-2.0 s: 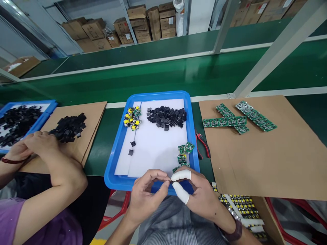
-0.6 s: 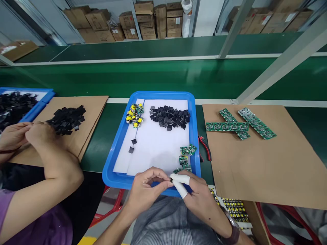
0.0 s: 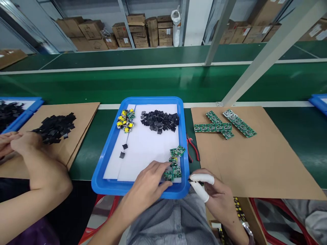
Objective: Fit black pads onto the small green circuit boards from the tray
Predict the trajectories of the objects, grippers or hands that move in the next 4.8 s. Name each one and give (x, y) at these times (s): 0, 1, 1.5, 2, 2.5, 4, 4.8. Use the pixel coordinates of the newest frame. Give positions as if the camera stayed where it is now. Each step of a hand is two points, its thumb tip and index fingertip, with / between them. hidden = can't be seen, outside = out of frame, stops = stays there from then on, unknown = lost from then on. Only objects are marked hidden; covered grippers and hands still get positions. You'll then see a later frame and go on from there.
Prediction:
green circuit board with yellow transformer: (169, 175) (162, 182) (160, 179) stops
black square pad: (190, 180) (166, 177) (165, 177) (164, 177) hidden (163, 176) (162, 178)
left hand: (168, 181)/(171, 166) (164, 191)/(165, 175) (163, 184)/(161, 171) (161, 185)/(164, 176) (158, 184)/(164, 177) (158, 183)/(163, 174) (158, 185)/(162, 177)
right hand: (194, 184)/(192, 180) (167, 181)/(167, 177) (167, 183)/(166, 182) (167, 182)/(167, 182) (167, 180)/(165, 183) (166, 181)/(165, 181) (167, 183)/(165, 186)

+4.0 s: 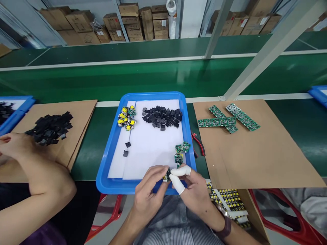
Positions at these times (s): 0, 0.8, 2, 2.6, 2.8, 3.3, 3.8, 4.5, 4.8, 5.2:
right hand: (173, 177)/(172, 177) (175, 179)/(174, 182) (175, 177)/(173, 180) (175, 177)/(174, 178) (176, 178)/(176, 180) (176, 177)/(178, 182) (177, 176)/(176, 180) (176, 176)/(172, 180) (175, 174)/(171, 176) (176, 177)/(173, 172)

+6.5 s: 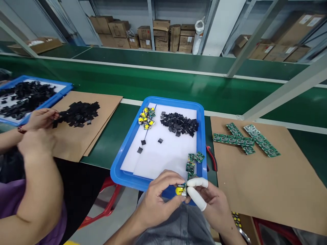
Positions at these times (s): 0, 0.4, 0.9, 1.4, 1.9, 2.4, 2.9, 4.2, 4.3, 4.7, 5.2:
green circuit board with yellow transformer: (181, 189) (182, 191) (182, 191) (182, 191) (181, 187) (177, 184) (176, 182) (181, 190) (180, 187) (180, 188) (178, 182)
black square pad: hidden hidden hidden hidden (185, 184) (180, 182) hidden hidden hidden hidden (181, 179)
left hand: (182, 196)/(187, 184) (187, 202)/(187, 182) (158, 143)/(163, 136) (149, 144)/(154, 137) (182, 199)/(185, 181) (176, 190)/(182, 179) (174, 188)/(182, 178) (182, 197)/(182, 176) (181, 195)/(181, 175) (177, 192)/(183, 180) (175, 188)/(181, 175)
right hand: (187, 194)/(188, 187) (187, 191)/(187, 186) (191, 191)/(186, 188) (192, 192)/(185, 188) (187, 190)/(185, 184) (183, 185)/(179, 186) (183, 185)/(179, 186) (185, 192)/(187, 186) (187, 190)/(188, 179) (183, 191)/(185, 186) (182, 185)/(183, 174)

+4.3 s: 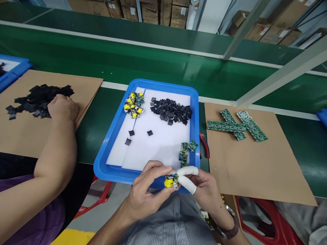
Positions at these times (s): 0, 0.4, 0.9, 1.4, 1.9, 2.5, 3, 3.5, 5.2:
green circuit board with yellow transformer: (171, 181) (172, 181) (169, 175) (166, 172) (166, 170) (171, 180) (168, 185) (165, 177) (156, 156)
black square pad: hidden hidden (173, 172) (169, 172) (168, 170) (175, 178) (171, 177) (168, 175) (158, 152)
left hand: (172, 188)/(172, 169) (168, 185)/(175, 174) (166, 181)/(172, 169) (165, 179)/(170, 165) (164, 178)/(170, 163) (171, 184)/(178, 171) (170, 187)/(177, 175) (167, 181)/(171, 169) (162, 161)/(162, 145)
right hand: (179, 183)/(180, 172) (175, 184)/(177, 179) (174, 178)/(175, 167) (177, 188)/(172, 171) (175, 183)/(167, 169) (175, 184)/(176, 177) (171, 187)/(176, 180) (173, 190)/(166, 180) unknown

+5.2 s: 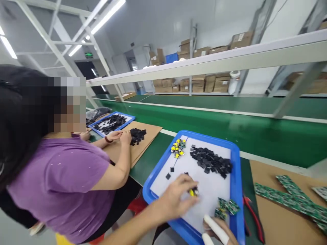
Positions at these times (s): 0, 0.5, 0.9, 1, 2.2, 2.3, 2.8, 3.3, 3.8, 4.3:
green circuit board with yellow transformer: (193, 192) (182, 142) hidden hidden hidden hidden hidden hidden hidden hidden
green circuit board with yellow transformer: (220, 214) (220, 214) (220, 214) (220, 214) (220, 214) (220, 214) (220, 214) (190, 199) (186, 197) (184, 191)
black square pad: hidden hidden hidden hidden hidden (199, 158) (201, 185) (201, 185) (198, 186) (196, 196)
green circuit board with yellow transformer: (226, 222) (226, 222) (226, 222) (226, 222) (226, 222) (226, 222) (226, 222) (213, 227) (211, 234) (211, 234)
left hand: (198, 199)/(199, 183) (184, 150)/(186, 145) (191, 163)/(195, 158) (208, 198)/(210, 188) (200, 159)/(203, 157) (198, 163)/(202, 158) (196, 196)/(195, 185) (189, 208)/(194, 196) (186, 206)/(191, 195) (184, 201)/(188, 189)

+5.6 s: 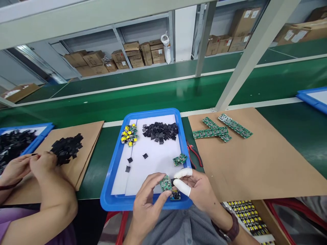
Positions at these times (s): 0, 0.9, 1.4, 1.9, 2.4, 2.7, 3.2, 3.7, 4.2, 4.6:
green circuit board with yellow transformer: (166, 184) (163, 183) (165, 185) (165, 186) (164, 185) (163, 184) (160, 185) (160, 186) (150, 179) (125, 137)
black square pad: (173, 182) (168, 182) (168, 183) (167, 182) (166, 182) (167, 182) (162, 183) (162, 183) (152, 175) hidden
left hand: (167, 191)/(165, 177) (163, 193)/(162, 176) (163, 194)/(165, 180) (166, 195)/(168, 179) (164, 192)/(166, 176) (164, 193)/(163, 177) (163, 192)/(161, 179) (164, 192)/(161, 180) (152, 180)/(152, 168) (127, 143)/(129, 134)
right hand: (173, 183)/(175, 179) (172, 184)/(170, 183) (172, 186)/(169, 187) (172, 186)/(168, 188) (170, 187)/(166, 183) (173, 189)/(166, 178) (170, 194)/(159, 185) (168, 194)/(159, 185) (180, 195)/(171, 181) (192, 198)/(179, 202)

